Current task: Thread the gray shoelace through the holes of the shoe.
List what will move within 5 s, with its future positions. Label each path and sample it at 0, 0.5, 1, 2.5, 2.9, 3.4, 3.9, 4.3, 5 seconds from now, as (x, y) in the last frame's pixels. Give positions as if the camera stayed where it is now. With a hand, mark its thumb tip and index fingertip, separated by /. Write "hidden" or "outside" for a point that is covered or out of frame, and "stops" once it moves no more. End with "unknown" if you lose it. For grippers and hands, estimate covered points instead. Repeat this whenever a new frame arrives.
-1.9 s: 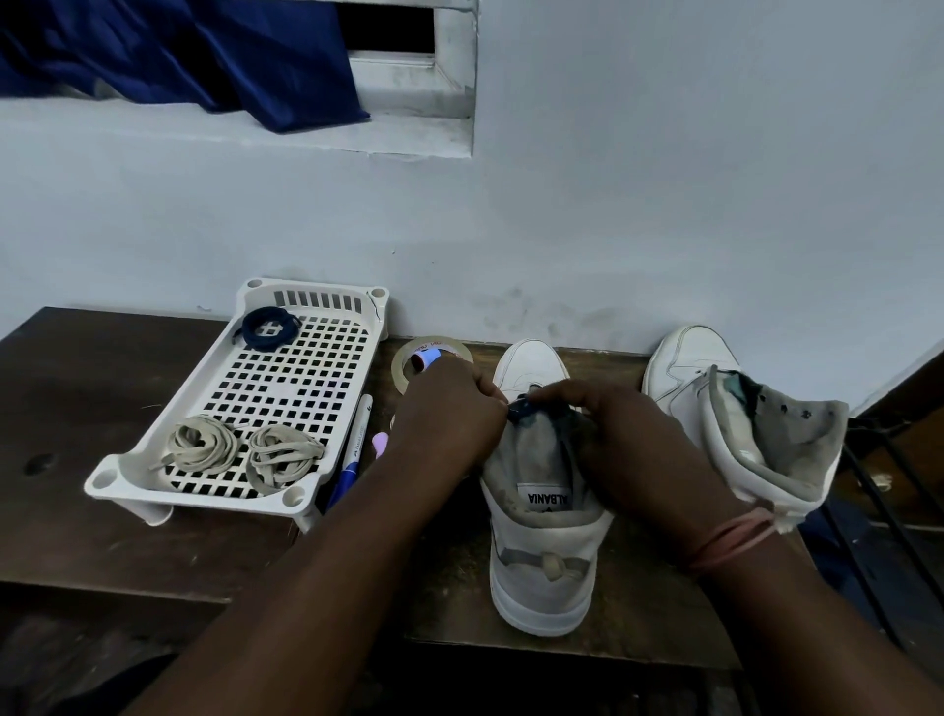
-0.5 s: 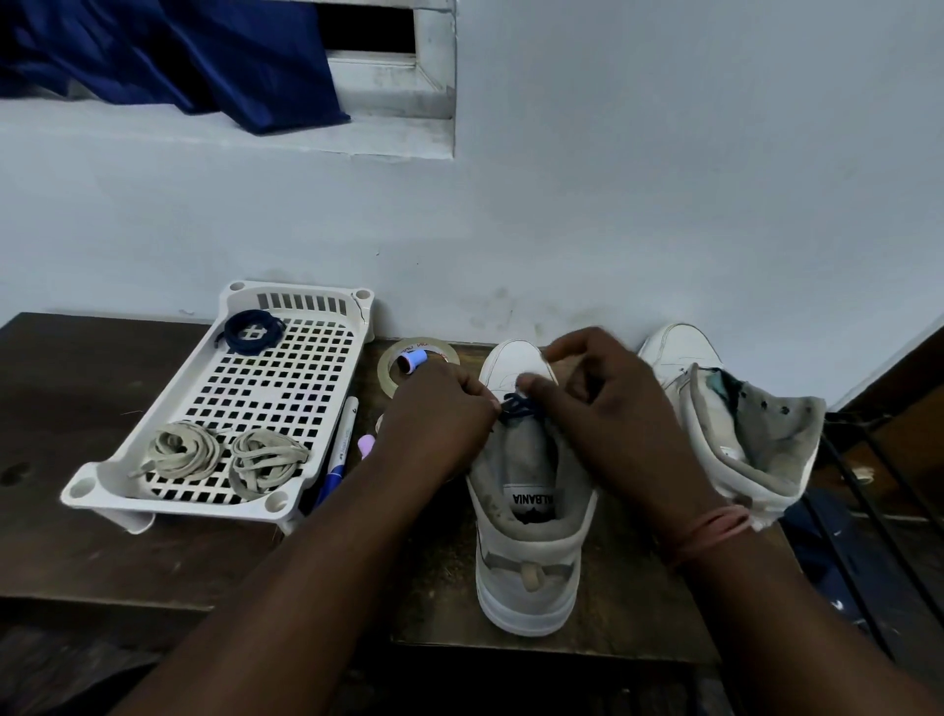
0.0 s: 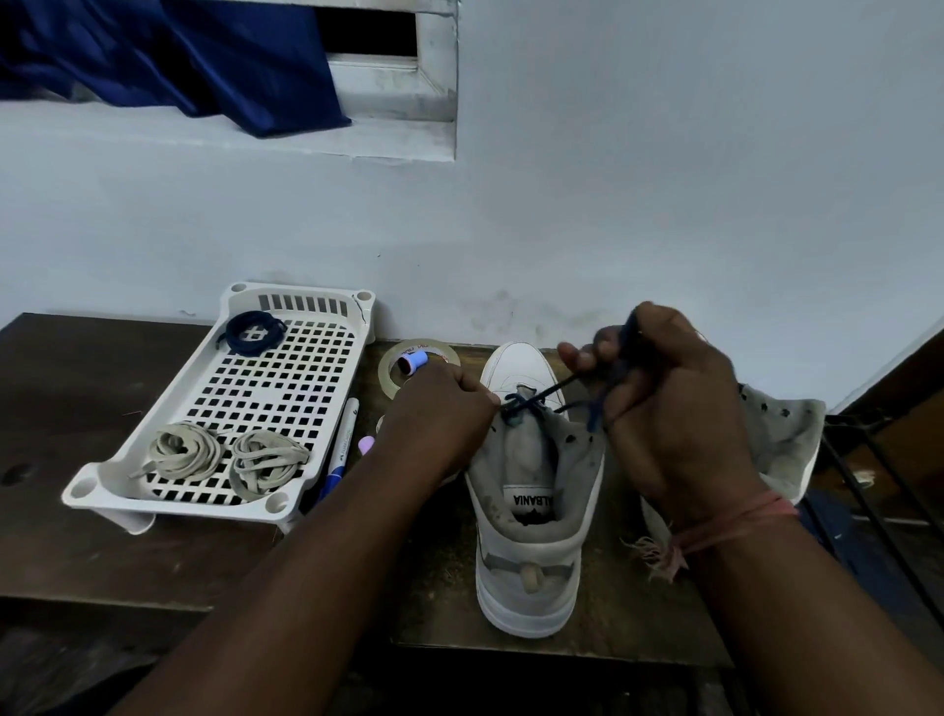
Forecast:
navy blue shoelace: (553, 390) (535, 406) (550, 376) (566, 400) (532, 397) (532, 387) (550, 401) (523, 380) (539, 395)
left hand: (494, 395)/(495, 408) (491, 398)/(495, 412) (492, 396)/(511, 390) (551, 398)/(539, 396) (506, 356)/(523, 321) (472, 308)/(475, 324) (546, 399)/(540, 396) (479, 305)/(490, 306) (513, 362)/(522, 378)
right hand: (629, 314)/(626, 336) (554, 344)/(570, 327) (615, 322)/(594, 344) (558, 420)/(545, 410) (550, 418)/(557, 389) (553, 420)/(561, 388) (541, 423)/(549, 397) stops

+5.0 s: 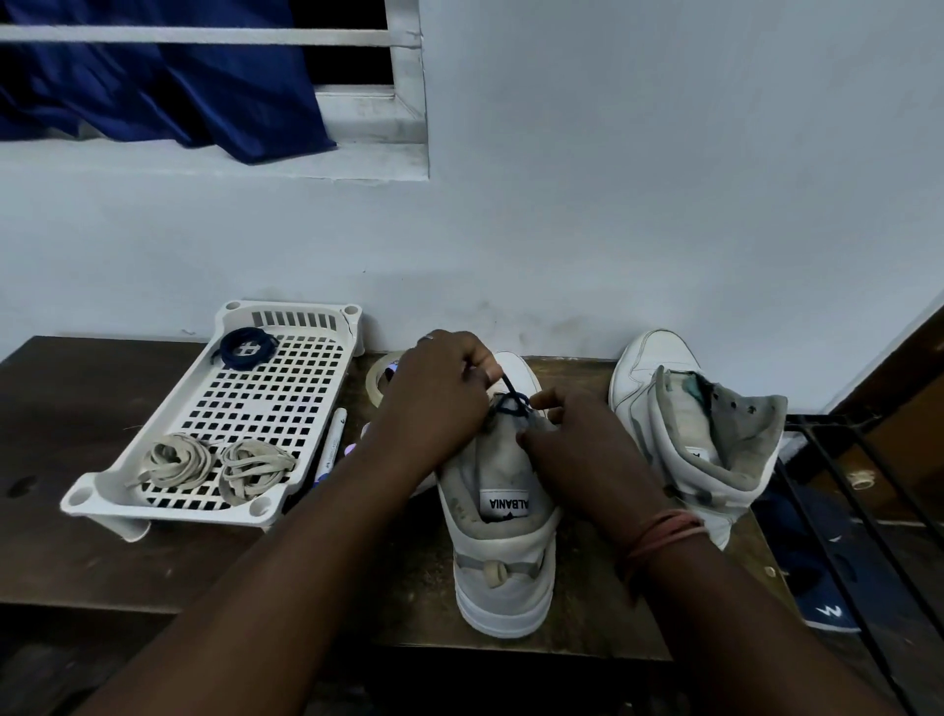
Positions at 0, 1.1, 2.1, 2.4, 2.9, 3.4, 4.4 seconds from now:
navy blue shoelace: (512, 399) (429, 387) (468, 402) (472, 400) (472, 401) (475, 404) (515, 399)
left hand: (487, 367)/(494, 382) (379, 323)/(400, 348) (456, 411)/(444, 417) (455, 411)/(448, 415) (460, 406)/(449, 415) (454, 403)/(452, 407) (467, 413)/(452, 415)
right hand: (523, 429)/(527, 400) (538, 431)/(518, 381) (485, 422)/(488, 415) (474, 415)/(506, 413) (497, 426)/(498, 415) (478, 419)/(493, 420) (595, 296)/(588, 323)

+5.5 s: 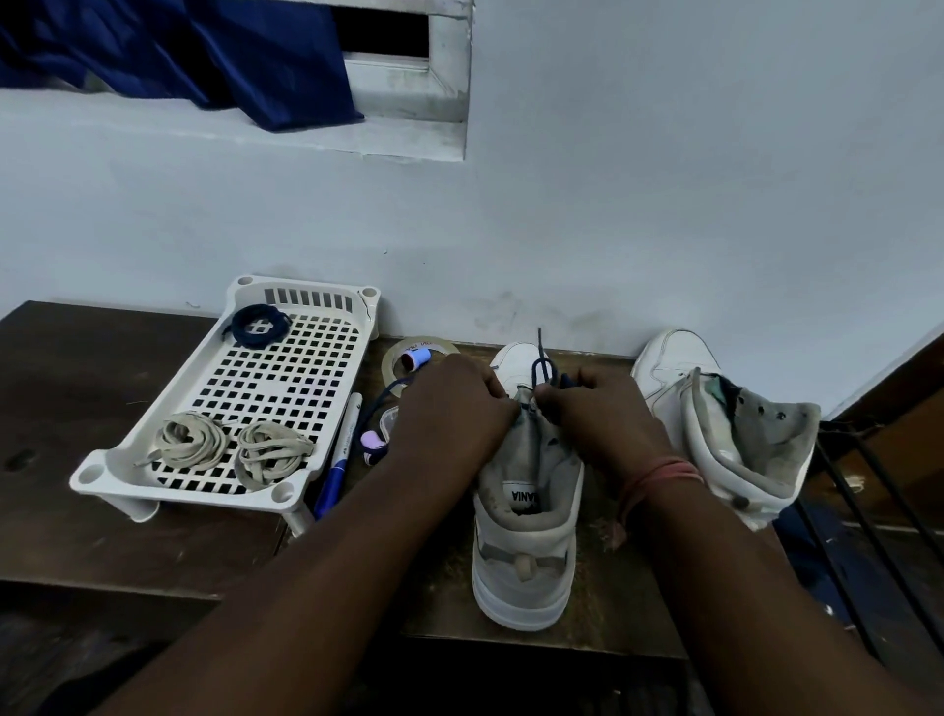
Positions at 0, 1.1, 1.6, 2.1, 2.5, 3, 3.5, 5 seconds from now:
navy blue shoelace: (544, 375) hidden (581, 399) (569, 366) (602, 339) (600, 338) (574, 367) (577, 367)

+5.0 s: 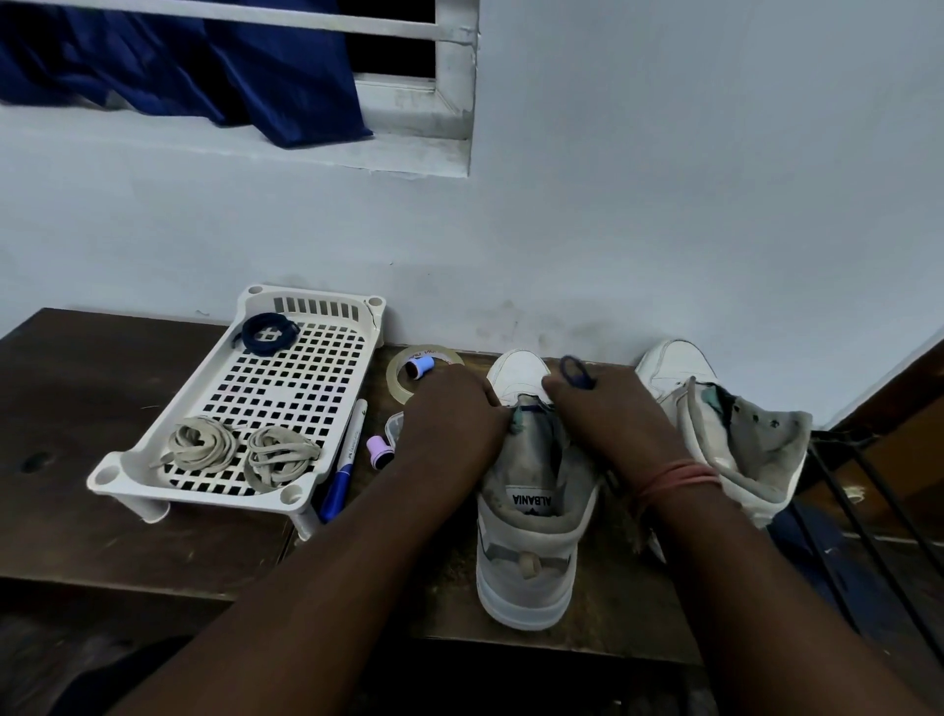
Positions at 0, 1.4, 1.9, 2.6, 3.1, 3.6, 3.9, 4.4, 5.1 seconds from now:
navy blue shoelace: (577, 375) (586, 357) (511, 354) (529, 437) (481, 344) (547, 400) (490, 334) (542, 376) (546, 393)
left hand: (501, 402)/(498, 411) (532, 352)/(551, 367) (479, 383)/(512, 385) (508, 424)/(554, 436) (473, 345)/(506, 311) (543, 382)/(575, 414) (473, 324)/(516, 293) (539, 366)/(581, 392) (544, 363)/(566, 417)
right hand: (548, 374)/(563, 405) (565, 326)/(581, 341) (529, 355)/(522, 383) (561, 410)/(552, 421) (506, 419)/(505, 447) (601, 366)/(578, 368) (533, 410)/(520, 428) (595, 368)/(570, 365) (593, 371)/(570, 372)

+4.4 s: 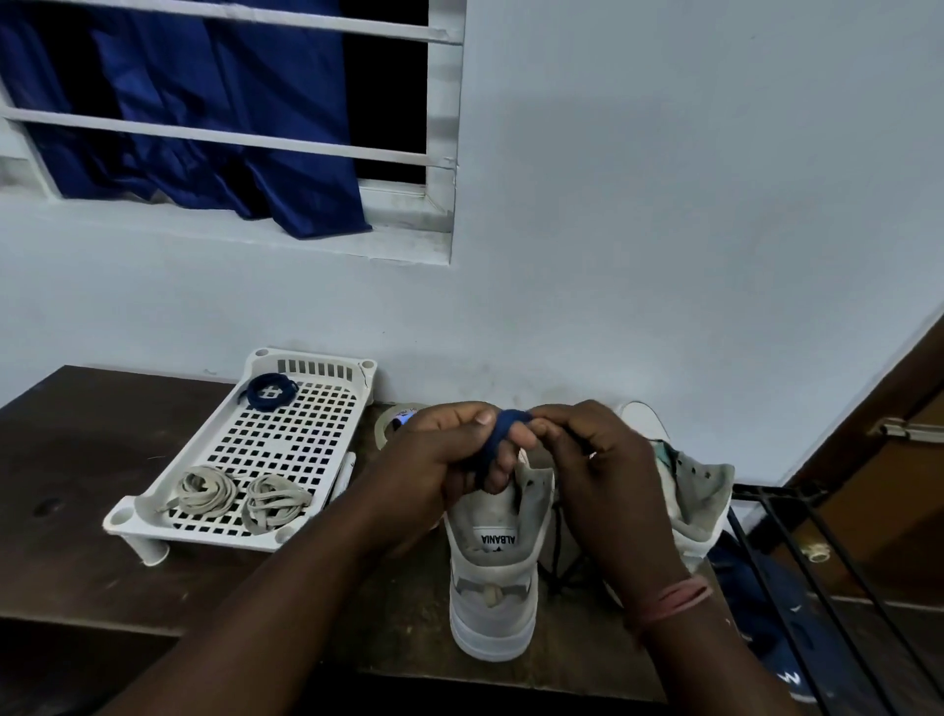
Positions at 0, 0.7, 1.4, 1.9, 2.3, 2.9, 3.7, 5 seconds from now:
navy blue shoelace: (501, 430) (504, 444) (511, 455) (481, 423) (505, 450) (475, 404) (490, 405) (494, 408)
left hand: (497, 422)/(532, 443) (501, 419)/(520, 464) (500, 430)/(525, 471) (473, 409)/(500, 424) (504, 420)/(525, 466) (453, 393)/(488, 381) (464, 386)/(506, 384) (502, 442)/(520, 443)
right hand: (545, 424)/(524, 421) (541, 426)/(524, 427) (546, 422)/(531, 431) (485, 465)/(493, 484) (537, 430)/(528, 433) (494, 440)/(483, 447) (489, 439)/(497, 418) (519, 443)/(511, 423)

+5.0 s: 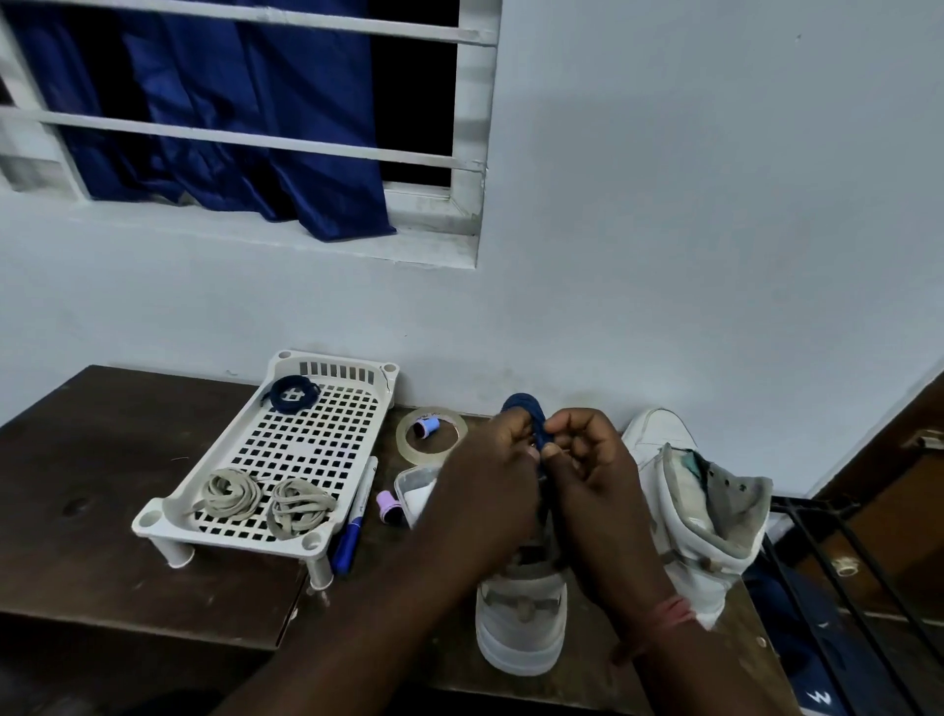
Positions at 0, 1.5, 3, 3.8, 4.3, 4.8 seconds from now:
navy blue shoelace: (525, 416) (505, 429) (345, 395) stops
gray shoelace: (230, 493) (230, 493) (230, 493) (234, 491) (323, 403) (453, 429)
left hand: (534, 451)/(552, 453) (471, 429)/(500, 424) (307, 391)/(319, 381) unknown
right hand: (550, 452)/(542, 432) (521, 441)/(527, 433) (359, 387)/(349, 390) (231, 478)/(255, 466) (321, 393)/(335, 418) (478, 439)/(472, 412)

